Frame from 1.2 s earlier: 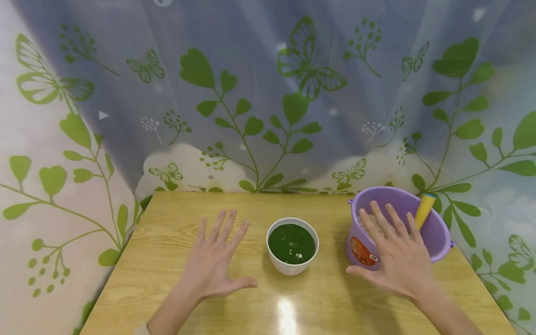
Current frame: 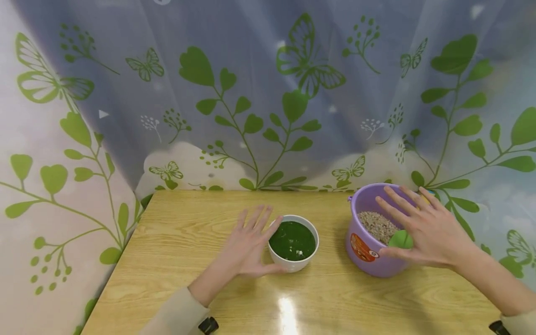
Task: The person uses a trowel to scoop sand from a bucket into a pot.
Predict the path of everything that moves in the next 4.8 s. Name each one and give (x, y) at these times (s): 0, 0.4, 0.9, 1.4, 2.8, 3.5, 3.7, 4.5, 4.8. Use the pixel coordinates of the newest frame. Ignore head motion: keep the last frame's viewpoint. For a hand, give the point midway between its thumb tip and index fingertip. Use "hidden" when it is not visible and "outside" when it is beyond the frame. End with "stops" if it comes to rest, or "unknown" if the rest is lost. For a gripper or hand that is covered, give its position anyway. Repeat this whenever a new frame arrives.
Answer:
green trowel with yellow handle: (405, 236) (405, 236) (405, 236) (405, 236) (409, 236) (404, 230) (402, 226) (400, 206) (399, 205)
left hand: (284, 237) (306, 238) (327, 230) (348, 226) (362, 222) stops
right hand: (372, 222) (378, 220) (384, 220) (391, 222) (405, 228) (399, 218) (399, 215) (401, 197) (400, 197)

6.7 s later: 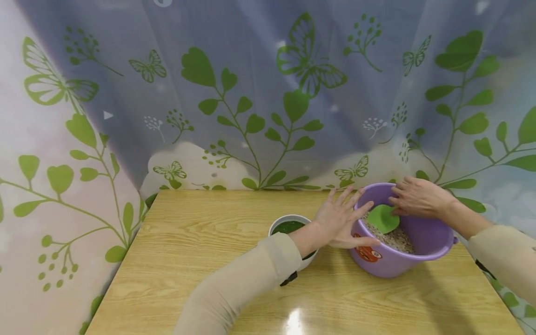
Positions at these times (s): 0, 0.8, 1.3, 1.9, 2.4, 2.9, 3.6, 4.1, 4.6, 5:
green trowel with yellow handle: (390, 215) (387, 224) (387, 227) (388, 230) (388, 230) (392, 229) (397, 224) stops
right hand: (390, 207) (386, 217) (385, 218) (385, 221) (386, 223) (391, 221) (398, 218) (403, 219) (408, 218) (407, 217)

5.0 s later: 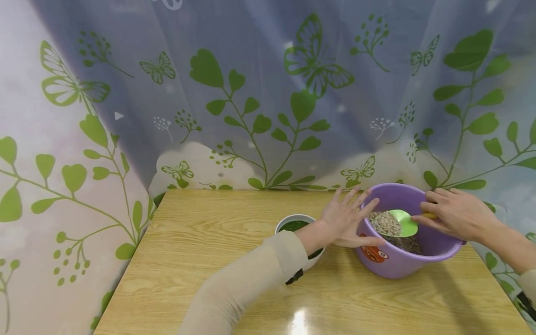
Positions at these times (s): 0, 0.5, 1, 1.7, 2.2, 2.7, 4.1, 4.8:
green trowel with yellow handle: (408, 222) (406, 217) (407, 215) (396, 213) (383, 213) (368, 217) (338, 221) (332, 221)
left hand: (374, 217) (364, 211) (347, 212) (323, 218) (310, 222) (298, 226) unknown
right hand: (415, 218) (414, 215) (415, 214) (406, 211) (392, 209) (375, 210) (346, 213) (340, 212)

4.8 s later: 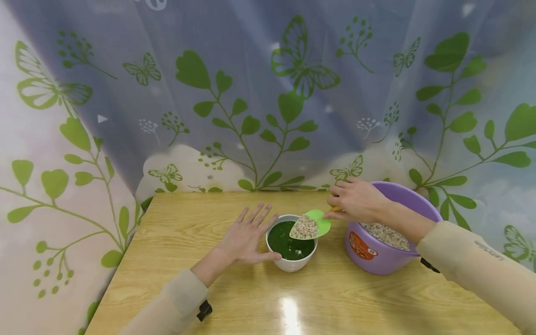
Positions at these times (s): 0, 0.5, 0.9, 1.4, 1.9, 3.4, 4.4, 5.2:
green trowel with yellow handle: (322, 221) (320, 218) (319, 219) (319, 218) (322, 217) (327, 209) (329, 209) (335, 207)
right hand: (329, 211) (328, 209) (326, 209) (326, 209) (328, 208) (329, 200) (330, 198) (339, 197)

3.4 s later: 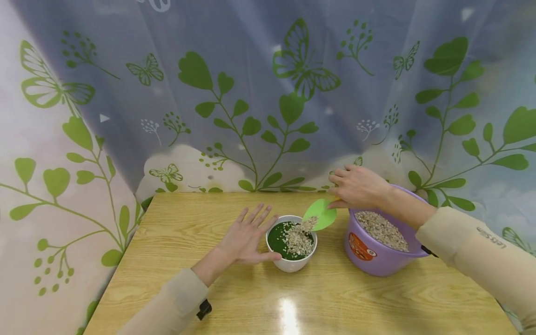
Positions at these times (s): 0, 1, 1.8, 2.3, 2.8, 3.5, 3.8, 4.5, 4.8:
green trowel with yellow handle: (327, 209) (329, 210) (334, 208) (345, 207) (360, 203) (383, 201) (389, 199) stops
right hand: (329, 201) (330, 199) (339, 197) (352, 197) (371, 196) (395, 197) stops

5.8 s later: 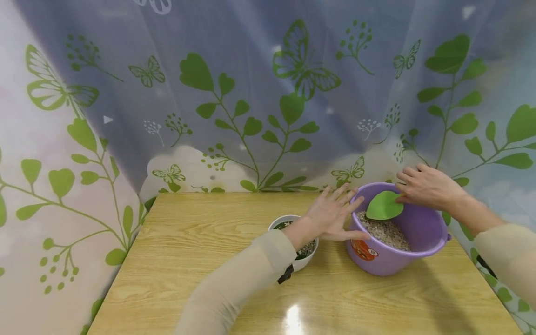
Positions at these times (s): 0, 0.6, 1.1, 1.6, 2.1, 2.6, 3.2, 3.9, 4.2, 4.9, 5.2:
green trowel with yellow handle: (393, 202) (389, 203) (384, 208) (381, 215) (381, 221) (381, 225) (381, 228) (381, 229) (382, 232) stops
right hand: (395, 195) (390, 196) (383, 201) (381, 205) (378, 211) (377, 216) (378, 220) (378, 221) (380, 224) stops

